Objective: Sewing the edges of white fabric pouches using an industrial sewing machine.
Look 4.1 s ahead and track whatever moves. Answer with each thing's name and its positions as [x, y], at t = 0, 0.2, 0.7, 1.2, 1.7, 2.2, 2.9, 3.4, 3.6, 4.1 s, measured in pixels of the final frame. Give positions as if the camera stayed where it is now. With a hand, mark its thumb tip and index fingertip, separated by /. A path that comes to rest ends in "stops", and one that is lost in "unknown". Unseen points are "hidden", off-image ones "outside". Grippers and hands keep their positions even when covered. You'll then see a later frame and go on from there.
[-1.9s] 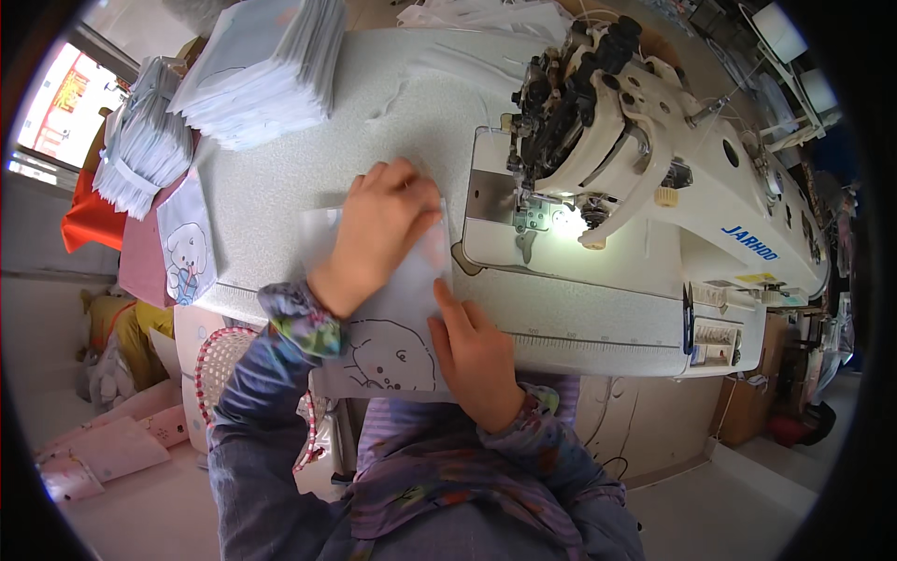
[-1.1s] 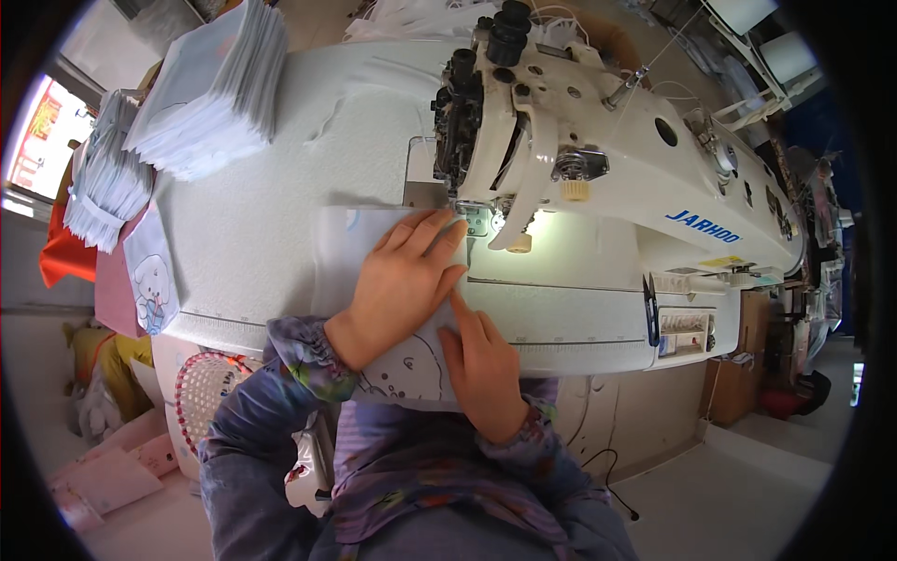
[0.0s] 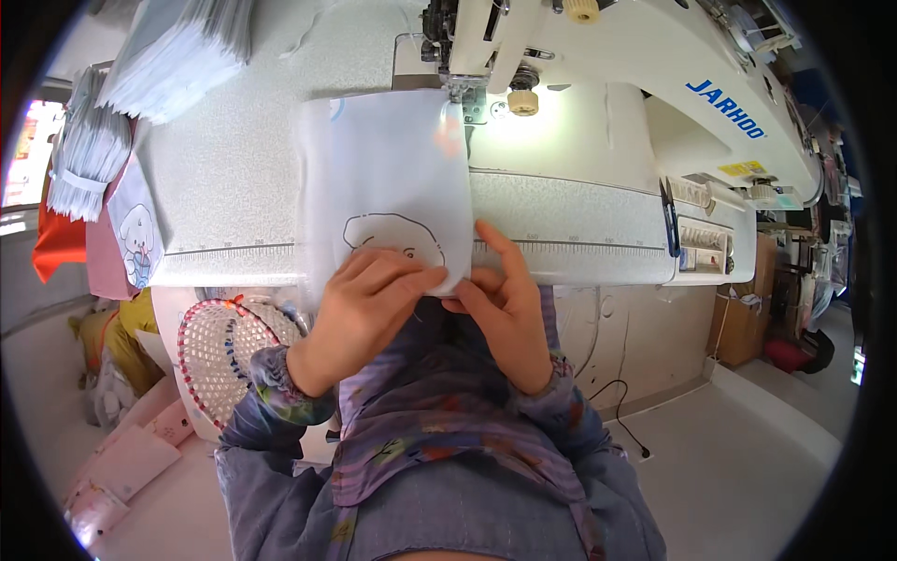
white pouch with cartoon dog print: [388, 194] [385, 198] [385, 197] [384, 189] [375, 113] [376, 51] [364, 162] [349, 95] [365, 64] [341, 136]
left hand: [419, 309]/[439, 272] [413, 319]/[445, 284] [418, 298]/[444, 265] [420, 303]/[450, 267] [411, 221]/[442, 185] [404, 143]/[432, 117] [412, 177]/[421, 123] [398, 121]/[417, 92] [406, 107]/[429, 90] [418, 141]/[427, 107]
right hand: [463, 285]/[478, 226] [466, 285]/[479, 228] [461, 288]/[458, 236] [456, 182]/[458, 123] [463, 181]/[461, 130] [468, 172]/[460, 127] [459, 178]/[457, 130] [448, 198]/[446, 143] [448, 210]/[439, 155] [458, 188]/[457, 138]

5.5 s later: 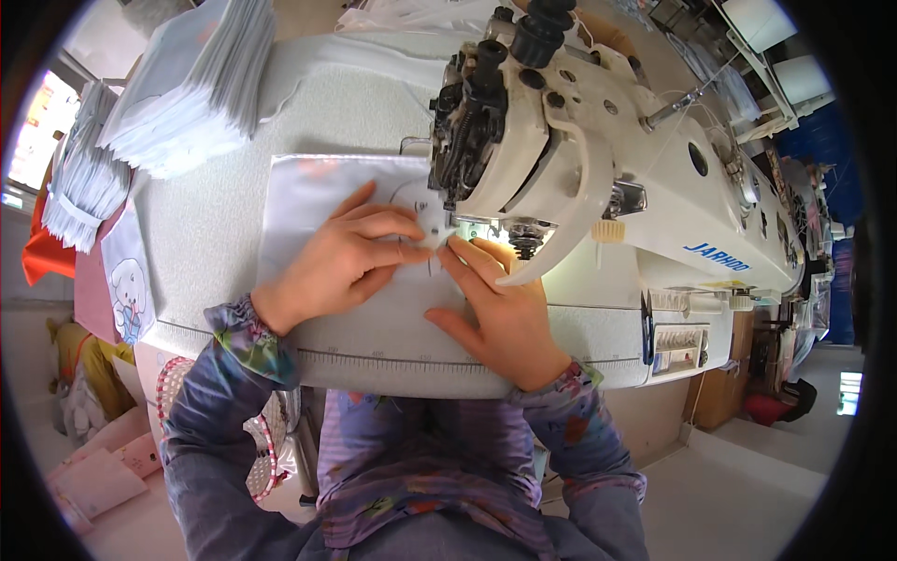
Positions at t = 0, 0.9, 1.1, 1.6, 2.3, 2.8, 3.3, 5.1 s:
white pouch with cartoon dog print: [357, 236] [390, 277] [393, 262] [398, 184] [398, 141] [366, 271] [359, 235] [126, 275]
left hand: [384, 270]/[423, 256] [420, 330]/[435, 278] [420, 343]/[438, 301] [394, 270]/[430, 267] [401, 213]/[440, 213] [441, 303]/[445, 247] [401, 298]/[428, 290] [164, 118]/[158, 78]
right hand: [438, 316]/[447, 255] [445, 311]/[453, 253] [451, 317]/[450, 262] [453, 315]/[453, 260] [464, 293]/[468, 242] [484, 264]/[479, 227] [463, 301]/[455, 257] [479, 285]/[476, 241]

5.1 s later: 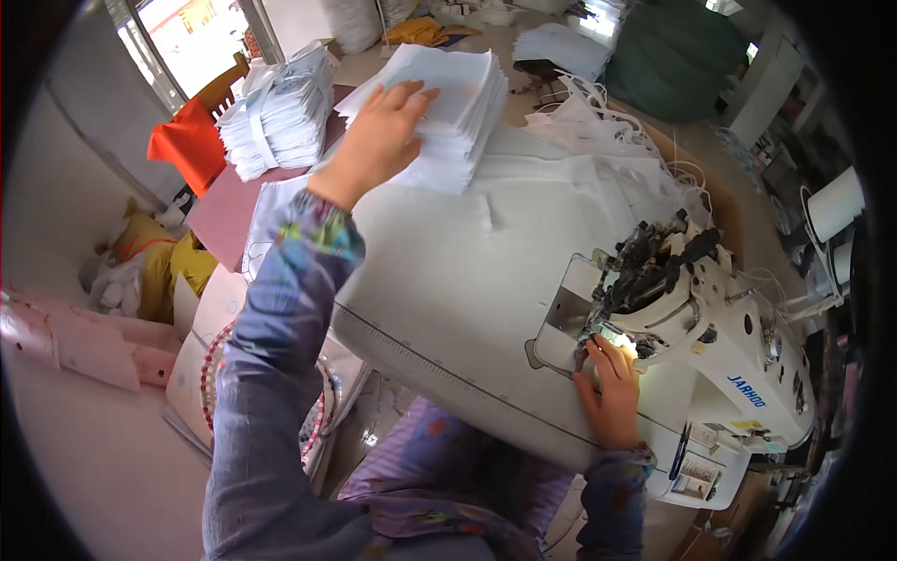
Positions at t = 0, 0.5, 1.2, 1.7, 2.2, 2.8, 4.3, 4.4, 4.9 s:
white pouch with faint print: [428, 81] [434, 88] [503, 339] [493, 380] [488, 379] [477, 378] [512, 375] [513, 372] [516, 366]
left hand: [405, 132]/[417, 98] [419, 112]/[413, 119] [477, 413]/[497, 396] [536, 319]/[547, 306] [535, 314]/[535, 304] [525, 312]/[520, 301] [554, 368]/[579, 333] [555, 364]/[580, 330] [560, 357]/[577, 331]
right hand: [579, 378]/[590, 345] [579, 378]/[592, 345] [545, 405]/[548, 374] [525, 412]/[554, 374] [503, 415]/[533, 379] [504, 408]/[524, 376] [529, 423]/[551, 390] [531, 419]/[553, 386] [536, 412]/[559, 380]

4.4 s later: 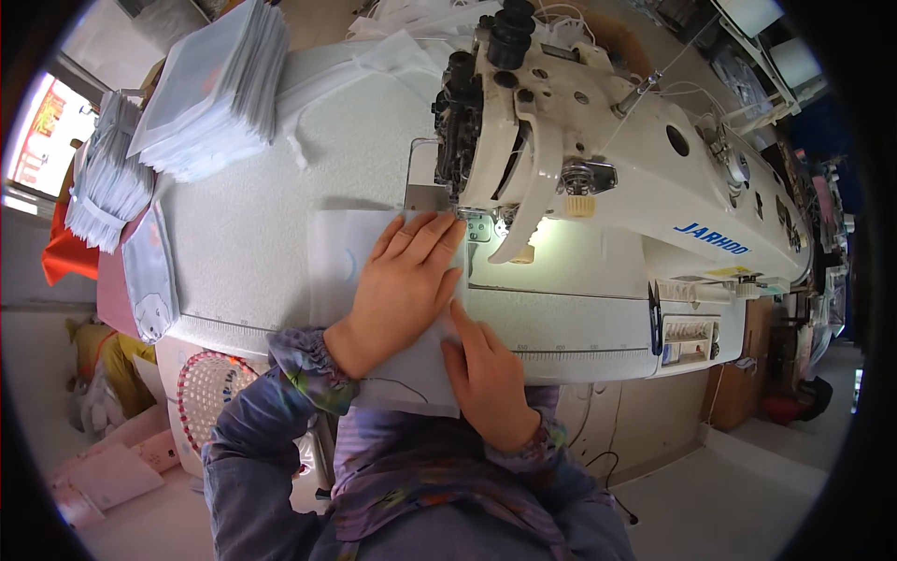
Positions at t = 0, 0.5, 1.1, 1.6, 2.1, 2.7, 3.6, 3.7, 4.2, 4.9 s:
white pouch with faint print: [387, 311] [388, 302] [390, 290] [392, 290] [386, 285] [391, 285] [390, 234] [387, 216] [388, 152] [382, 155]
left hand: [450, 274]/[459, 224] [451, 264]/[456, 226] [426, 370]/[444, 342] [418, 396]/[447, 369] [413, 387]/[440, 362] [418, 390]/[448, 365] [414, 342]/[445, 312] [416, 317]/[447, 289] [418, 243]/[441, 226] [416, 209]/[435, 186]
right hand: [447, 347]/[454, 302] [448, 338]/[457, 293] [446, 379]/[470, 316] [449, 392]/[450, 351] [568, 218]/[568, 208] [596, 208]/[590, 191] [500, 273]/[468, 242] stops

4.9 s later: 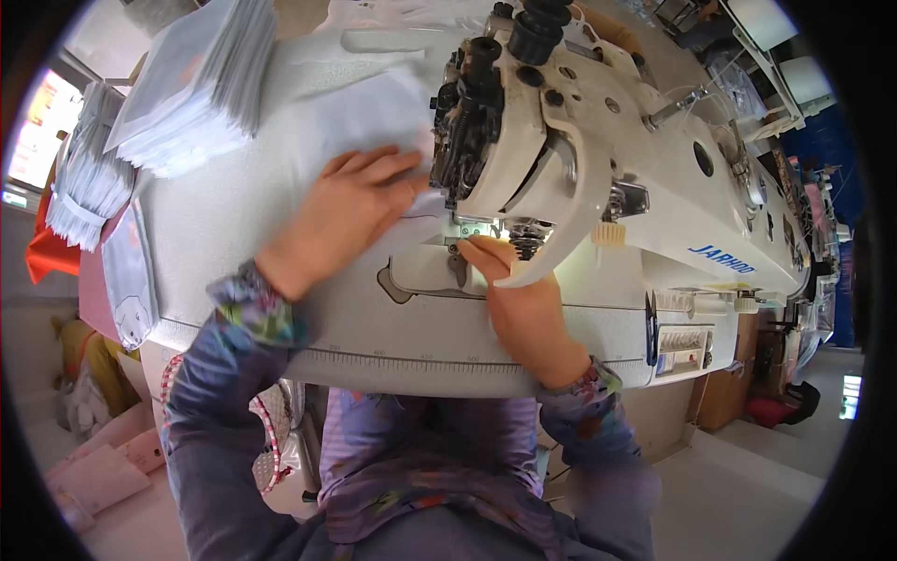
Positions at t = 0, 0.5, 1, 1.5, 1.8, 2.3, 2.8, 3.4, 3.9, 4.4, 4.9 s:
white pouch with faint print: [371, 151] [367, 285] [348, 271] [355, 279] [364, 287] [363, 235] [367, 227] [392, 246] [397, 187] [398, 143] [397, 141]
white fabric offcut strip: hidden [378, 126] [380, 122] [390, 82] [396, 62] stops
left hand: [406, 210]/[428, 186] [430, 290]/[435, 237] [321, 179]/[327, 156] [366, 192]/[387, 183] [386, 295]/[414, 237] [378, 266]/[421, 256] [378, 253]/[428, 232] [420, 327]/[440, 280] [401, 271]/[431, 266] [403, 219]/[435, 226] [402, 214]/[437, 220]
right hand: [497, 283]/[466, 246] [490, 283]/[460, 249] [496, 282]/[465, 252] [497, 287]/[464, 254] [476, 301]/[444, 271] [449, 320]/[438, 260] [437, 321]/[443, 248] [457, 305]/[455, 257] [462, 305]/[458, 260] [461, 300]/[465, 248] [460, 298]/[465, 247]

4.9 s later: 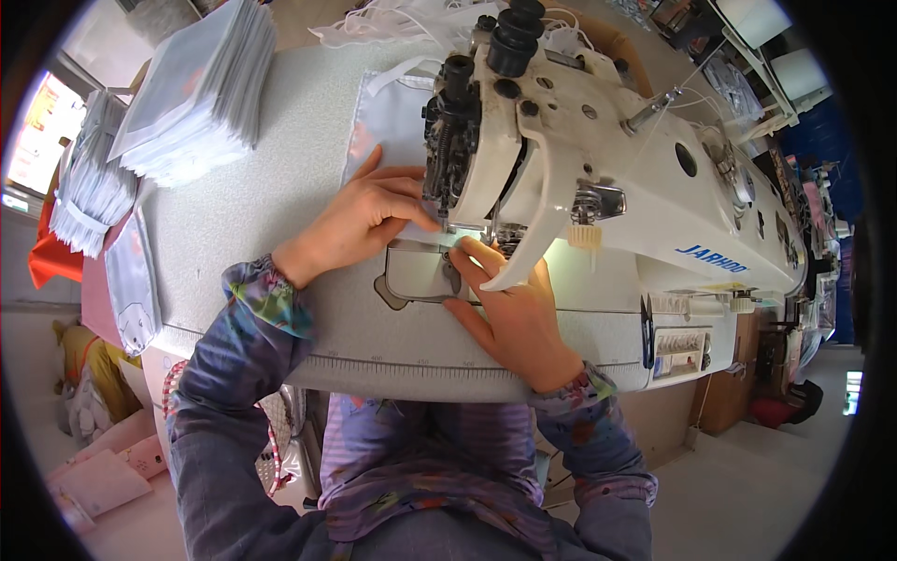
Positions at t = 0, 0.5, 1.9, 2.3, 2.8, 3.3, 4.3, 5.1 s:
white pouch with faint print: [392, 151] [363, 282] [361, 167] [225, 192] [333, 320] [142, 267] [223, 372] [195, 369]
left hand: [398, 224]/[432, 228] [436, 312]/[438, 261] [322, 113]/[322, 103] [194, 253]/[192, 240] [318, 391]/[310, 364] [132, 313]/[134, 305] [153, 341]/[159, 332] [163, 337]/[136, 322]
right hand: [456, 305]/[459, 254] [490, 265]/[476, 231] [484, 279]/[465, 253] [484, 273]/[470, 245] [500, 267]/[488, 239] [501, 266]/[488, 241] [276, 396]/[249, 369] [232, 390]/[208, 363]

